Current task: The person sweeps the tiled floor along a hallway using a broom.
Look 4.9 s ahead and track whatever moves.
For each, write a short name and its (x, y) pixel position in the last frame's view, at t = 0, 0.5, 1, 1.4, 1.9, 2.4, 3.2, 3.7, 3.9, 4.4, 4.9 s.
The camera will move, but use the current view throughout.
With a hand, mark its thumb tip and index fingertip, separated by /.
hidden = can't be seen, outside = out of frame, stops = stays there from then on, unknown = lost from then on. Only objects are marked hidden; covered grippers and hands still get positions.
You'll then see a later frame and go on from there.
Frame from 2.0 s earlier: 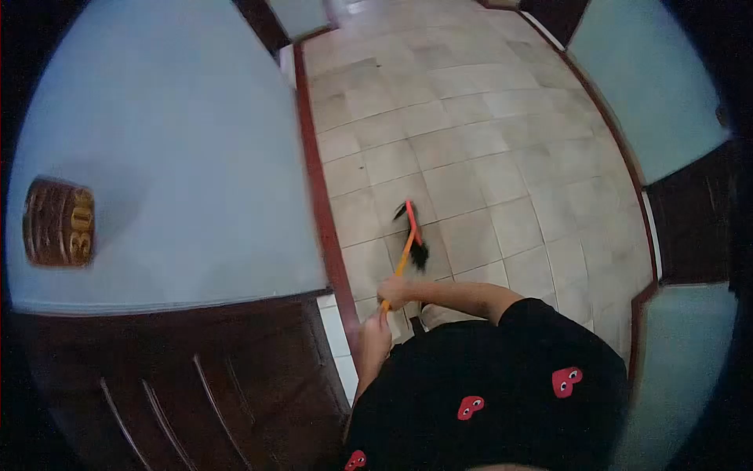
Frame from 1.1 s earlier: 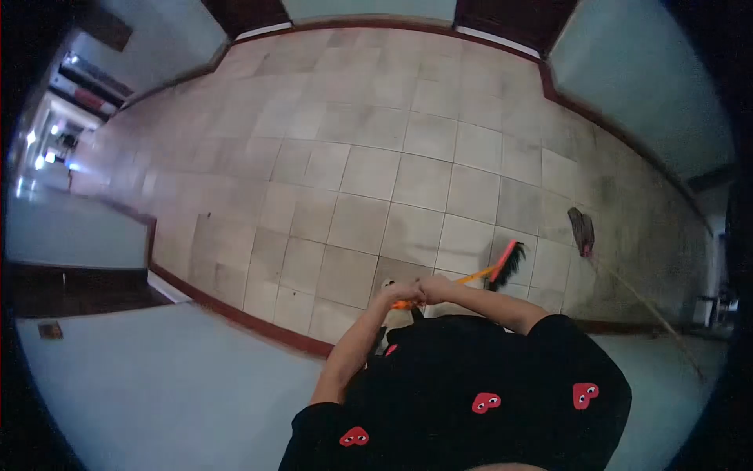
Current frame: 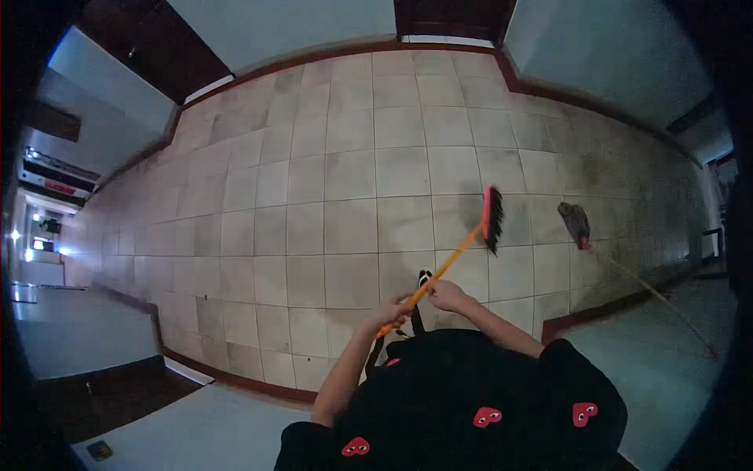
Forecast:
broom with orange handle and black bristles: (451, 260) (348, 238) (288, 184) (363, 170) (314, 170) (316, 114) (304, 122) (313, 52) (342, 46) (266, 87) (324, 14)
left hand: (412, 308)/(416, 296) (316, 291)/(319, 289) (274, 245)/(276, 237) (338, 207)/(345, 203) (287, 207)/(290, 205) (308, 154)/(305, 152) (310, 144)/(309, 147) (303, 70)/(304, 73) (326, 66)/(330, 68) (278, 96)/(277, 99) (320, 24)/(322, 27)
right hand: (432, 298)/(435, 296) (395, 284)/(395, 281) (343, 223)/(340, 210) (349, 207)/(354, 200) (313, 209)/(315, 209) (359, 142)/(361, 144) (366, 103)/(366, 108) (331, 64)/(329, 69) (322, 60)/(319, 63) (320, 68)/(318, 70) (331, 28)/(330, 30)

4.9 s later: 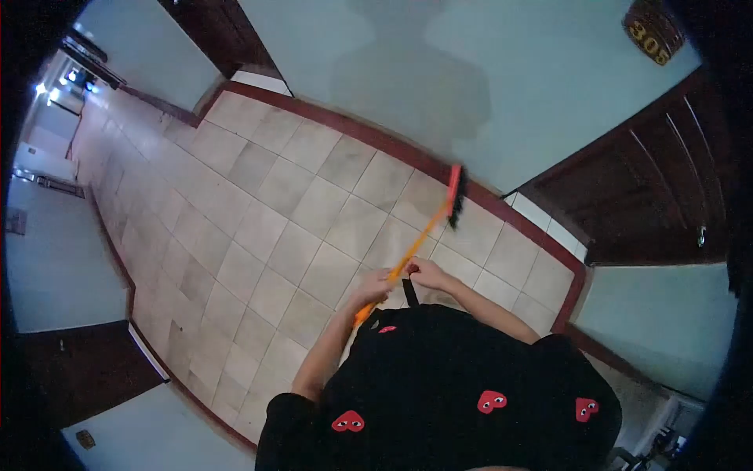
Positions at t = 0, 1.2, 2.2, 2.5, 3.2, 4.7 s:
broom with orange handle and black bristles: (420, 240) (362, 170) (300, 104) (247, 167) (232, 159) (175, 247)
left hand: (394, 285)/(397, 273) (347, 210)/(349, 203) (300, 139)/(299, 139) (261, 179)/(261, 181) (264, 193)/(263, 195) (198, 236)/(197, 239)
right hand: (411, 275)/(409, 270) (367, 204)/(362, 198) (327, 125)/(323, 130) (302, 135)/(302, 141) (250, 145)/(254, 145) (163, 206)/(166, 203)

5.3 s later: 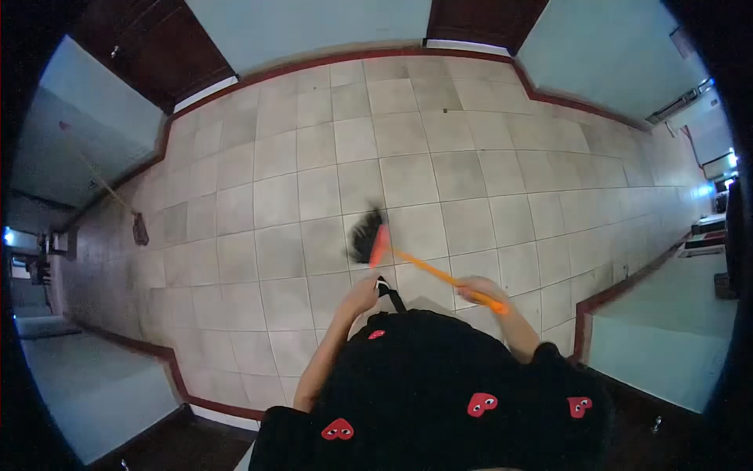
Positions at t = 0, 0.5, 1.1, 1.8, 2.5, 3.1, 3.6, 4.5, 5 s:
broom with orange handle and black bristles: (421, 264) (496, 204) (406, 136) (464, 88) (418, 90) (372, 31) (378, 25) (347, 10) (395, 36)
left hand: (373, 287)/(377, 274) (396, 242)/(407, 230) (413, 150)/(415, 139) (398, 120)/(404, 116) (355, 90)/(363, 89) (347, 52)/(354, 50) (359, 22)/(362, 22) (341, 22)/(349, 19) (372, 25)/(376, 27)
right hand: (460, 282)/(463, 290) (520, 241)/(518, 242) (437, 149)/(440, 153) (490, 116)/(487, 114) (433, 115)/(435, 117) (397, 41)/(396, 44) (393, 33)/(391, 35) (364, 15)/(362, 19) (411, 45)/(414, 48)

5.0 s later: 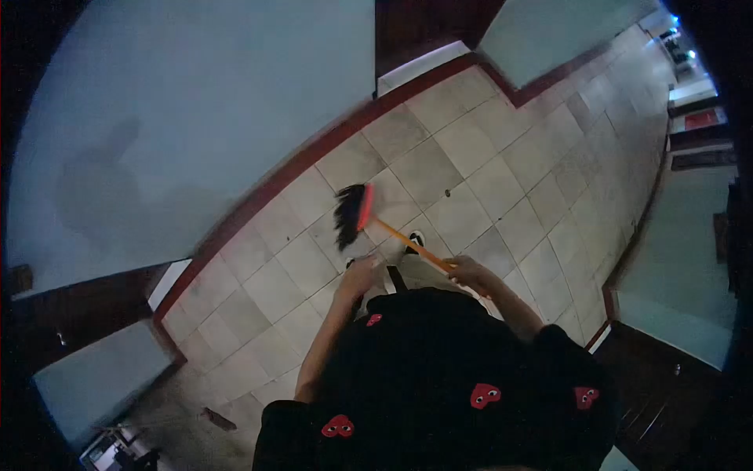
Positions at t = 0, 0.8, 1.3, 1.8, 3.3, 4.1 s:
broom with orange handle and black bristles: (402, 239) (444, 126) (511, 128) (474, 64) (569, 87) (531, 63)
left hand: (375, 268)/(378, 259) (457, 159)/(464, 151) (436, 108)/(443, 109) (470, 79)/(474, 80) (533, 47)/(534, 53) (537, 68)/(524, 64)
right hand: (447, 276)/(444, 260) (474, 167)/(469, 161) (510, 162)/(511, 168) (490, 95)/(488, 96) (555, 88)/(554, 94) (534, 53)/(524, 53)

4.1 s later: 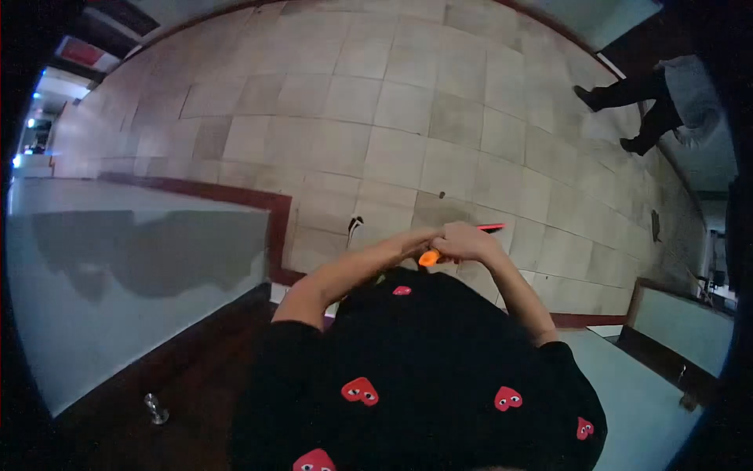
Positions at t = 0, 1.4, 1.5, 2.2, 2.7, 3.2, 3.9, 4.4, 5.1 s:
broom with orange handle and black bristles: (456, 243) (396, 221) (403, 221) (562, 241) (630, 211) (588, 145) (576, 69) (534, 46) (571, 16)
left hand: (449, 232)/(455, 246) (415, 254)/(414, 248) (426, 255)/(423, 249) (571, 289)/(559, 272) (625, 224)/(622, 219) (582, 156)/(578, 156) (570, 79)/(562, 77) (530, 56)/(529, 57) (561, 17)/(564, 20)
right hand: (442, 250)/(442, 257) (463, 193)/(451, 194) (459, 203)/(449, 204) (568, 265)/(558, 259) (621, 225)/(618, 225) (613, 179)/(611, 179) (596, 107)/(594, 108) (587, 69)/(586, 72) (568, 18)/(565, 13)

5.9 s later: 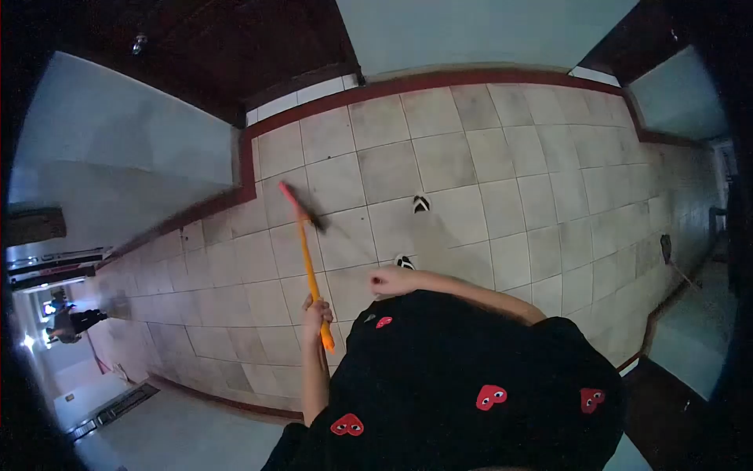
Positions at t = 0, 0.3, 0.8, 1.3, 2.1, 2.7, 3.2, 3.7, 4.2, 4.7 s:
broom with orange handle and black bristles: (307, 257) (361, 136) (311, 165) (296, 97) (216, 172) (228, 205) (323, 163) (235, 301) (269, 331) (361, 353)
left hand: (321, 299)/(317, 299) (353, 179)/(356, 180) (316, 198)/(318, 200) (289, 131)/(291, 130) (216, 195)/(218, 197) (227, 248)/(230, 244) (315, 183)/(314, 187) (236, 327)/(237, 330) (263, 375)/(263, 375) (346, 375)/(349, 372)
right hand: (378, 291)/(373, 290) (370, 188)/(362, 177) (348, 166)/(332, 164) (299, 121)/(297, 118) (227, 163)/(229, 164) (281, 189)/(280, 186) (324, 221)/(324, 209) (272, 318)/(267, 306) (324, 347)/(322, 334) (357, 386)/(357, 370)

